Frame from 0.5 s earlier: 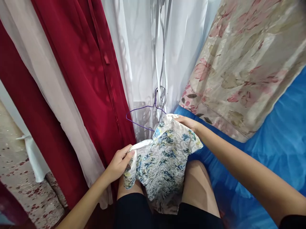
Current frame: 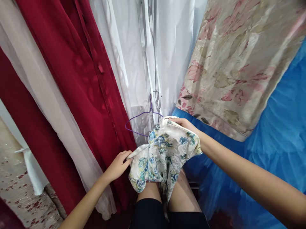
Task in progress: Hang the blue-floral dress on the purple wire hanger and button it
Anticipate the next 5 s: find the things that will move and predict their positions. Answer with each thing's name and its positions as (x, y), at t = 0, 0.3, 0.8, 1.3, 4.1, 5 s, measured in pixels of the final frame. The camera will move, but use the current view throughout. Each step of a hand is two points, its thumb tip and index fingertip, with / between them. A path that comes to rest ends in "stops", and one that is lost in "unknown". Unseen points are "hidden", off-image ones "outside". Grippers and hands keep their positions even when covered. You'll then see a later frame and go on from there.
blue-floral dress: (164, 156) (163, 154) (159, 154) (164, 152) (158, 154) (162, 161)
purple wire hanger: (151, 118) (151, 118) (151, 116) (152, 116) (163, 110) (161, 125)
left hand: (133, 157)/(133, 160) (124, 139)/(126, 137) (121, 122)/(124, 118) (134, 116)/(134, 122) (122, 138)/(137, 136) (157, 183)/(154, 170)

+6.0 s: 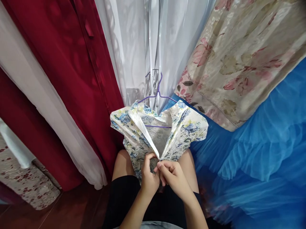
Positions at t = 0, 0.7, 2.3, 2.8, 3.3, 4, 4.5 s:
blue-floral dress: (158, 141) (155, 135) (165, 141) (179, 142) (169, 178) (150, 144) (152, 139)
purple wire hanger: (158, 106) (158, 106) (158, 106) (158, 106) (158, 106) (158, 106) (165, 102)
left hand: (158, 163)/(157, 156) (163, 167)/(164, 168) (130, 136)/(130, 137) (171, 153)/(174, 154) (161, 190)/(156, 190) (119, 126)/(122, 121) (138, 108)/(139, 107)
right hand: (157, 162)/(154, 174) (163, 117)/(165, 128) (180, 148)/(180, 156) (174, 156)/(165, 150) unknown

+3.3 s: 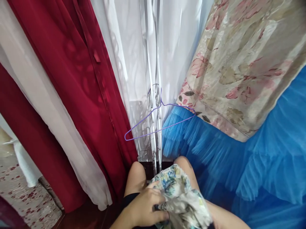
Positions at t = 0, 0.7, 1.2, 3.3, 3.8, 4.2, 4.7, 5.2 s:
blue-floral dress: (179, 198) (156, 158) (157, 153) hidden hidden hidden (144, 152) (152, 153)
purple wire hanger: (161, 116) (161, 116) (168, 115) hidden hidden hidden (148, 118) (148, 118)
left hand: (171, 215)/(165, 214) (124, 140)/(126, 135) (142, 121)/(143, 120) unknown

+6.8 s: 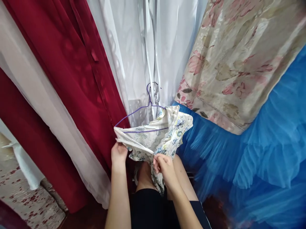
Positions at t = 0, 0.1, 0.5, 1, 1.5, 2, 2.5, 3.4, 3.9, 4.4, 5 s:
blue-floral dress: (158, 141) (159, 145) (163, 168) (172, 184) (184, 179) (170, 159) (156, 147) (161, 151) (112, 192) (154, 148) (155, 150)
purple wire hanger: (150, 114) (150, 114) (150, 114) (150, 114) (150, 114) (150, 114) (150, 114) (153, 110) (109, 149) (170, 114) (160, 116)
left hand: (120, 138)/(121, 134) (126, 146)/(126, 142) (144, 150)/(146, 150) (170, 162)/(172, 155) (154, 180)/(149, 182) (152, 162)/(147, 170) (119, 135)/(119, 135) (130, 115)/(129, 117) (127, 112)/(132, 130) unknown
right hand: (155, 156)/(154, 165) (163, 158)/(161, 167) (170, 160)/(169, 168) (166, 177)/(164, 177) (199, 166)/(207, 171) (171, 116)/(171, 118) (175, 118)/(174, 121) (193, 113)/(193, 120) (164, 179)/(152, 143) (191, 138)/(195, 120) (195, 142)/(201, 131)

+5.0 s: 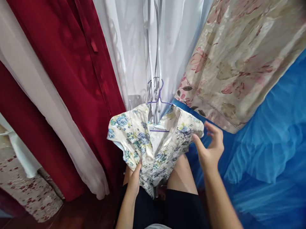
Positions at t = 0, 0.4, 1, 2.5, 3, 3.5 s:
blue-floral dress: (152, 145) (152, 142) (157, 146) (161, 142) (159, 132) (169, 153)
left hand: (140, 160)/(134, 153) (147, 165)/(145, 157) (141, 165)/(131, 162) (159, 122)/(163, 120) (118, 102)/(118, 104) (135, 143)/(134, 146)
right hand: (191, 138)/(197, 128) (156, 163)/(161, 175) (162, 163)/(162, 175) (163, 121)/(160, 129) (159, 138)/(158, 146) (184, 154)/(181, 158)

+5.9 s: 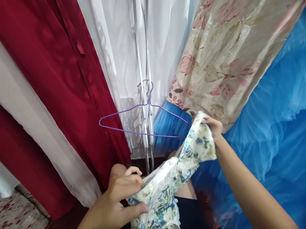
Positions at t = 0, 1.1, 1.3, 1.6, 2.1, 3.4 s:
blue-floral dress: (170, 178) (152, 151) (151, 153) (153, 155) (158, 146) hidden
purple wire hanger: (148, 116) (147, 111) (147, 112) (147, 112) (149, 110) hidden
left hand: (146, 203)/(135, 204) (125, 110)/(121, 109) (124, 112)/(122, 118) (126, 113)/(124, 117) (113, 119)/(109, 116) unknown
right hand: (189, 112)/(188, 115) (168, 120)/(163, 121) (167, 121)/(163, 122) (168, 121)/(164, 121) (185, 122)/(189, 131) (168, 195)/(159, 202)

